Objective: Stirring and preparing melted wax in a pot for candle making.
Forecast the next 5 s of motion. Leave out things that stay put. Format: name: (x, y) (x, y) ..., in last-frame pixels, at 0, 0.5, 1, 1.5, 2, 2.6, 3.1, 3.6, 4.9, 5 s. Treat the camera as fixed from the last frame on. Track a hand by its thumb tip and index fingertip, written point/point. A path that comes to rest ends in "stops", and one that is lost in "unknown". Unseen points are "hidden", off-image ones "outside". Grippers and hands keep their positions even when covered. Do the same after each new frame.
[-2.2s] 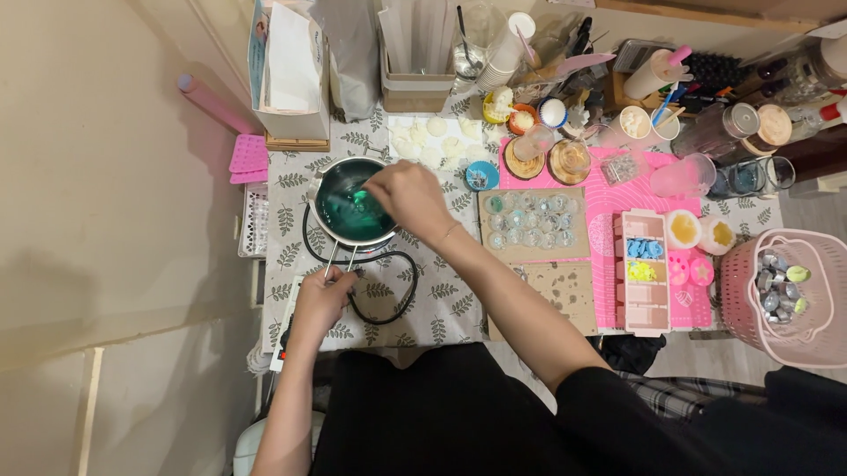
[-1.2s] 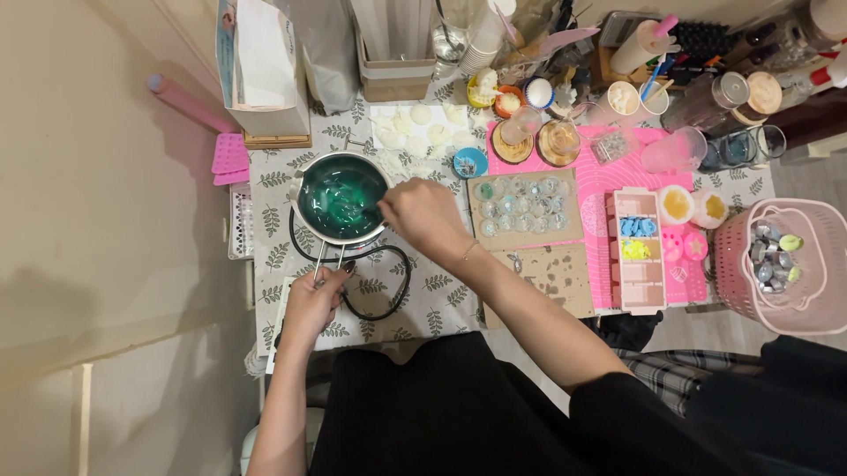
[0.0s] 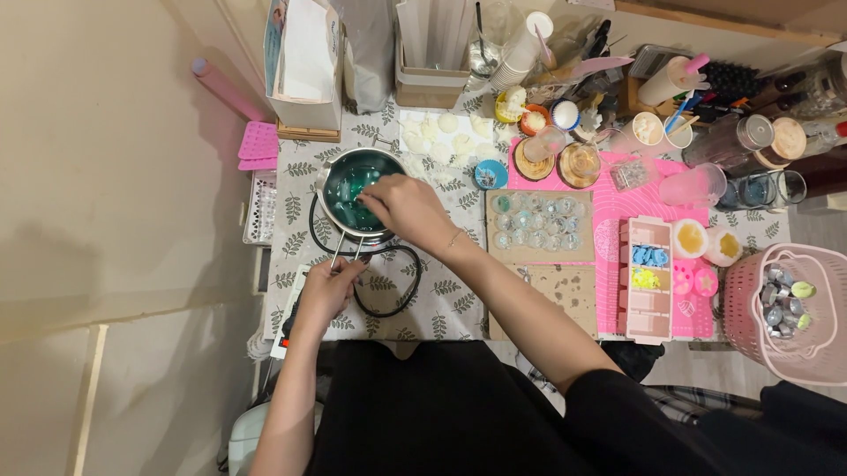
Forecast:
long metal spoon: (360, 198) (386, 175) (391, 191) (368, 196) (378, 180) (381, 189) (376, 197) (372, 190) (409, 184) (412, 183)
right hand: (365, 199)/(368, 198) (392, 177)/(398, 179) (391, 195)/(400, 198) (373, 198)/(374, 197) (384, 182)/(388, 180) (382, 195)/(394, 201) (380, 200)/(383, 198) (377, 191)/(378, 190) (413, 187)/(416, 185) (415, 185)/(416, 183)

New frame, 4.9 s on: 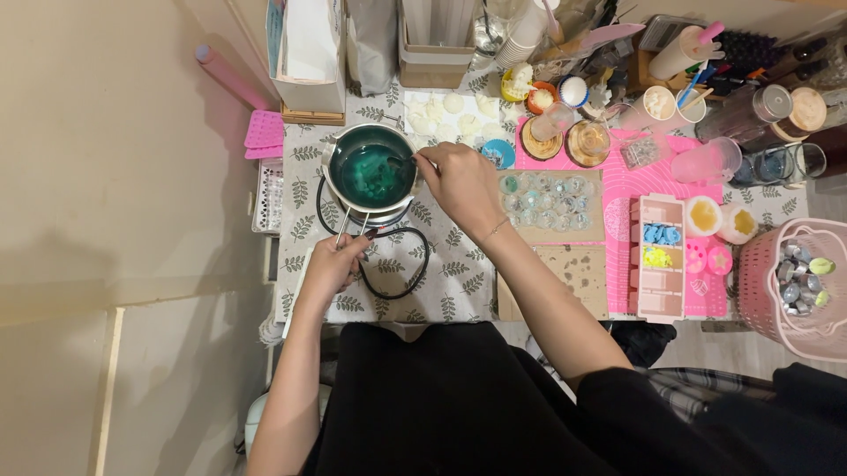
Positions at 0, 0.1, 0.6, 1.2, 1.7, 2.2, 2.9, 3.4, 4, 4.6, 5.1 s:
long metal spoon: (413, 157) (416, 157) (415, 158) (370, 156) (404, 152) (407, 161) stops
right hand: (418, 160)/(421, 158) (419, 158)/(421, 157) (420, 158)/(422, 157) (373, 151)/(379, 155) (408, 154)/(413, 155) (411, 164)/(415, 162) (415, 165)/(418, 160) (411, 167)/(415, 164) stops

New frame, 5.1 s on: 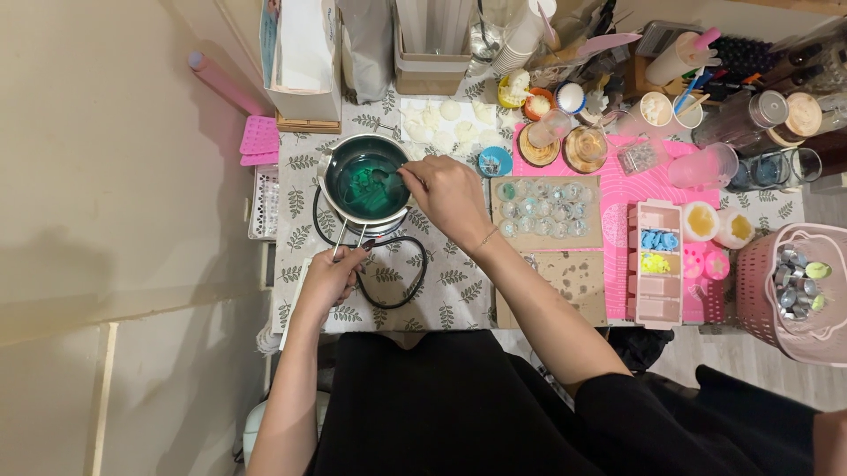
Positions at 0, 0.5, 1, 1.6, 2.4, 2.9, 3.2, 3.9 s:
long metal spoon: (398, 172) (397, 174) (399, 164) (406, 158) (394, 178) (398, 163) (395, 161) (377, 195)
right hand: (403, 175)/(407, 172) (401, 177)/(406, 176) (403, 167)/(409, 171) (411, 159)/(414, 159) (398, 178)/(401, 175) (401, 168)/(401, 164) (399, 162)/(400, 160) (381, 199)/(381, 195)

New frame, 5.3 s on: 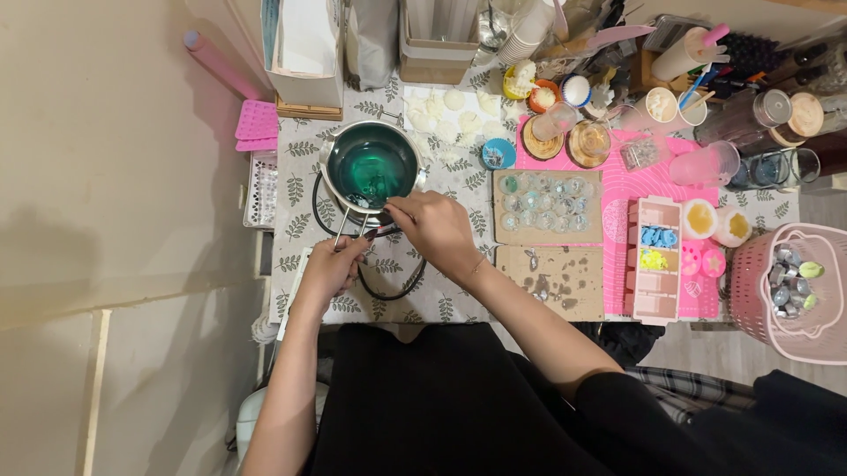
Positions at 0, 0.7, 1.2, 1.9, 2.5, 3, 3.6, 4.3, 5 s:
steel melting pot with wire handle: (372, 168) (373, 169) (373, 168) (374, 168) (373, 168) (374, 169) (374, 170) (373, 167) (416, 161)
long metal spoon: (386, 204) (406, 181) (402, 165) (406, 187) (401, 205) (403, 208) (403, 208) (410, 198) (456, 194)
clump of small metal wick tabs: hidden hidden hidden hidden (370, 202) (371, 205) (372, 207) (371, 203) (416, 192)
left hand: (364, 240)/(359, 262) (366, 240)/(359, 263) (366, 240)/(359, 261) (367, 240)/(360, 261) (365, 241)/(361, 261) (365, 242)/(361, 261) (364, 243)/(362, 260) (365, 240)/(361, 259) (407, 237)/(400, 259)
right hand: (390, 209)/(390, 206) (410, 183)/(415, 185) (408, 168)/(411, 168) (413, 193)/(412, 188) (408, 211)/(408, 206) (411, 214)/(410, 209) (411, 216)/(410, 209) (427, 201)/(423, 194) (485, 194)/(472, 205)

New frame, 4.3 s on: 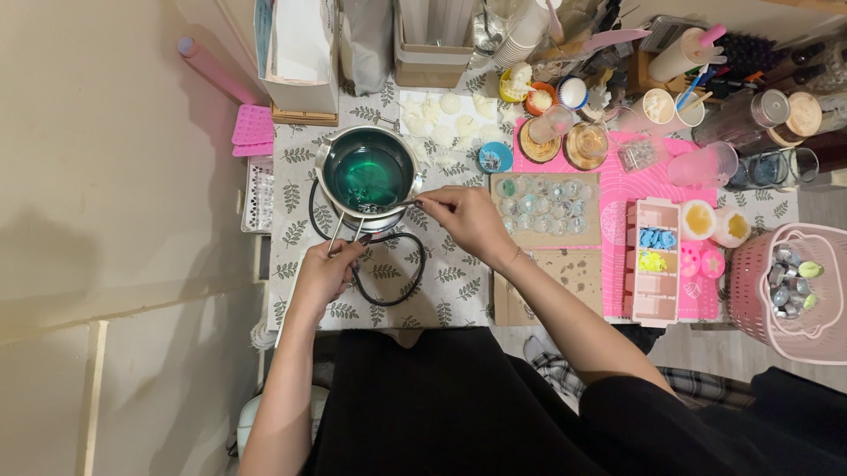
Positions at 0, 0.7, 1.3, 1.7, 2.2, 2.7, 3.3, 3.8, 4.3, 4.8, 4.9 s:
steel melting pot with wire handle: (368, 172) (411, 165) (440, 158) (422, 165) (426, 164) (419, 166) (416, 166) (391, 174) (370, 177) stops
long metal spoon: (405, 202) (452, 198) (550, 155) (532, 168) (547, 156) (527, 171) (532, 173) (453, 180) (421, 191) (417, 184) (416, 183)
clump of small metal wick tabs: (367, 208) (411, 196) (517, 140) (514, 155) hidden hidden hidden hidden hidden hidden hidden
left hand: (361, 245)/(358, 263) (403, 241)/(396, 263) (445, 236)/(444, 258) (437, 243)/(435, 266) (438, 242)/(436, 265) (427, 248)/(424, 270) (425, 249)/(423, 269) (403, 256)/(403, 277) (386, 256)/(384, 280) (383, 250)/(380, 270) (382, 249)/(379, 271)
right hand: (422, 205)/(418, 198) (481, 197)/(468, 208) (575, 164)/(559, 168) (541, 173)/(542, 170) (568, 163)/(561, 167) (534, 182)/(538, 174) (538, 186)/(537, 176) (463, 186)/(466, 177) (436, 196)/(438, 192) (427, 189)/(430, 183) (425, 187)/(428, 182)

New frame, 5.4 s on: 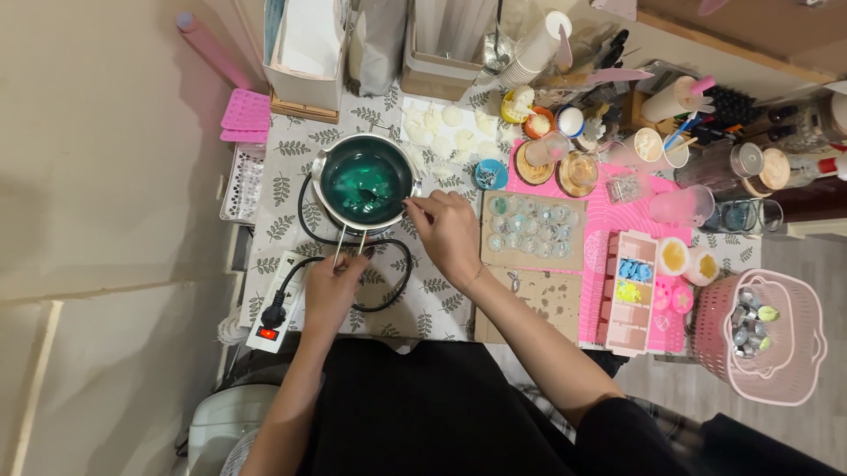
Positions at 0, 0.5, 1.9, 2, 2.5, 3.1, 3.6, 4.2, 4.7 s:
long metal spoon: (397, 201) (382, 218) (378, 227) (381, 226) (385, 220) (443, 191) (511, 193) (423, 194) (401, 206)
clump of small metal wick tabs: hidden (347, 207) (346, 209) (348, 208) (349, 210) (410, 172) hidden hidden hidden
right hand: (409, 207)/(410, 202) (395, 226)/(395, 221) (394, 244)/(392, 234) (398, 244)/(395, 231) (416, 231)/(407, 235) (475, 214)/(457, 214) (520, 204)/(522, 200) (450, 201)/(449, 195) (408, 211)/(415, 215)

